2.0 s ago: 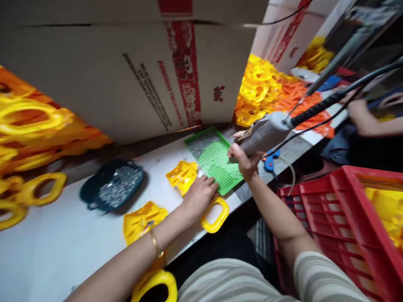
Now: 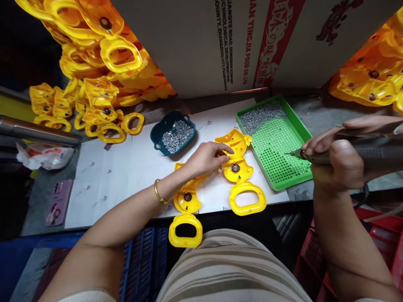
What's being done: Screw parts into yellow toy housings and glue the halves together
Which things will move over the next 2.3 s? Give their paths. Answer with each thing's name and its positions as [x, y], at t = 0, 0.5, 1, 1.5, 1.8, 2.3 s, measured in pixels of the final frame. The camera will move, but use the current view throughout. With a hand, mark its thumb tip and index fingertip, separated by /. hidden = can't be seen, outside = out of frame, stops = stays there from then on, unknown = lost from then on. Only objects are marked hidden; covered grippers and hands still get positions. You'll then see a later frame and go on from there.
grey electric screwdriver: hidden hidden [372, 158] [384, 154] outside outside
left hand: [227, 158]/[232, 156] [234, 163]/[237, 159] [224, 161]/[241, 162] [234, 158]/[237, 155] [238, 154]/[239, 149] [238, 153]/[240, 148]

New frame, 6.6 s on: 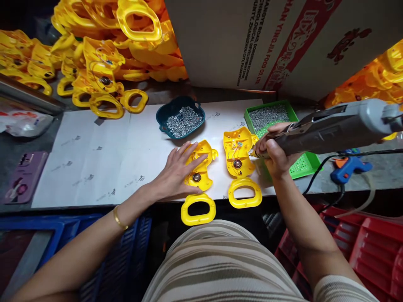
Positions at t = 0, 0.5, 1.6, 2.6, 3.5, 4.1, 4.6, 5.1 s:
grey electric screwdriver: [331, 132] [354, 166] [353, 183] [340, 212] [325, 209] [324, 212] [344, 202] [336, 158]
yellow toy housing half: [198, 180] [212, 170] stops
left hand: [200, 190]/[207, 156] [193, 133]/[192, 121] [201, 142]/[204, 137] [241, 196]/[242, 187] [240, 194]/[241, 197] [240, 194]/[241, 197] [244, 197]/[242, 185] [249, 201]/[263, 189]
right hand: [266, 141]/[271, 131] [306, 161]/[310, 147] [311, 179]/[321, 165] [307, 214]/[311, 196] [297, 214]/[297, 193] [292, 213]/[295, 196] [314, 199]/[315, 183] [274, 160]/[281, 147]

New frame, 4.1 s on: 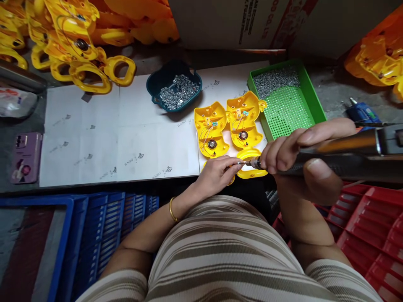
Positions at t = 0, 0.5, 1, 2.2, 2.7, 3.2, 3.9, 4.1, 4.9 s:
grey electric screwdriver: [346, 158] [378, 141] [365, 100] [378, 98] [365, 119] [356, 125] [335, 121] [328, 118] [319, 126]
left hand: [241, 166]/[243, 169] [246, 168]/[243, 157] [251, 174]/[265, 162] [251, 182]/[262, 167] [186, 99]/[185, 93] [183, 89]/[179, 85] [235, 150]/[240, 149] [236, 151]/[241, 150] [237, 156]/[236, 156]
right hand: [303, 167]/[309, 145] [333, 147]/[338, 125] [282, 118]/[292, 101] [303, 127]/[309, 98] [331, 129]/[336, 107] [320, 135]/[328, 117] [314, 142]/[315, 109] [307, 142]/[307, 110] [294, 147]/[297, 117]

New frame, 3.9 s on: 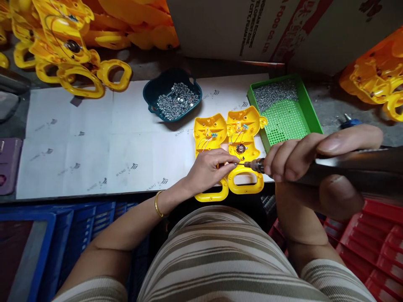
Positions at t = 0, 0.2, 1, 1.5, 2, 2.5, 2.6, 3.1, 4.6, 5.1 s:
grey electric screwdriver: [353, 169] [344, 164] [334, 169] [323, 166] [340, 147] [319, 131] [318, 130] [327, 129] [348, 171] [336, 166]
left hand: [235, 164]/[240, 163] [236, 165]/[241, 165] [236, 169]/[236, 169] [236, 170]/[237, 171] [248, 195]/[250, 175] [245, 191]/[255, 175] [244, 187]/[255, 175] [243, 190]/[255, 176] [174, 101]/[175, 95] [207, 143]/[209, 135]
right hand: [327, 185]/[331, 153] [320, 182]/[321, 151] [305, 184]/[309, 155] [284, 182]/[281, 160] [291, 153]/[292, 137] [259, 144]/[265, 125] [258, 143]/[261, 125] [240, 161]/[246, 143] [315, 181]/[315, 157] [326, 178]/[326, 154]

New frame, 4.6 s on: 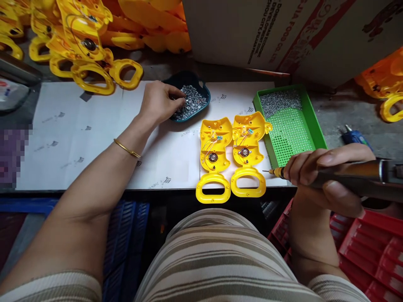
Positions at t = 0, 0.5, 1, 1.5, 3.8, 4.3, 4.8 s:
grey electric screwdriver: [356, 177] [347, 172] [332, 180] [327, 178] [296, 144] [311, 158] [309, 162]
left hand: [182, 102]/[184, 96] [214, 144]/[216, 137] [230, 173]/[233, 165] [234, 176]/[234, 165] [223, 180]/[211, 149] [191, 109]/[187, 102] [185, 96]/[181, 94]
right hand: [323, 186]/[325, 163] [336, 182]/[338, 159] [330, 196]/[328, 163] [313, 191]/[313, 165] [261, 172]/[243, 151] [296, 178]/[286, 157] [295, 179]/[287, 159]

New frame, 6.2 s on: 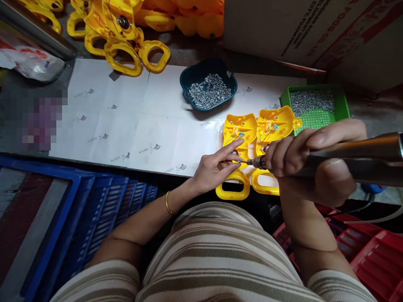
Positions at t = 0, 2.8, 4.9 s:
grey electric screwdriver: [349, 161] outside outside
yellow toy housing half with bow: [271, 148] [271, 148] [248, 172]
yellow toy housing half: [237, 154] [231, 154] [230, 138]
blue glue gun: [374, 187] hidden outside
left hand: [239, 166]/[241, 141] [227, 161]/[219, 137] [238, 183]/[248, 156]
right hand: [323, 171]/[309, 149] outside [360, 251]/[374, 241]

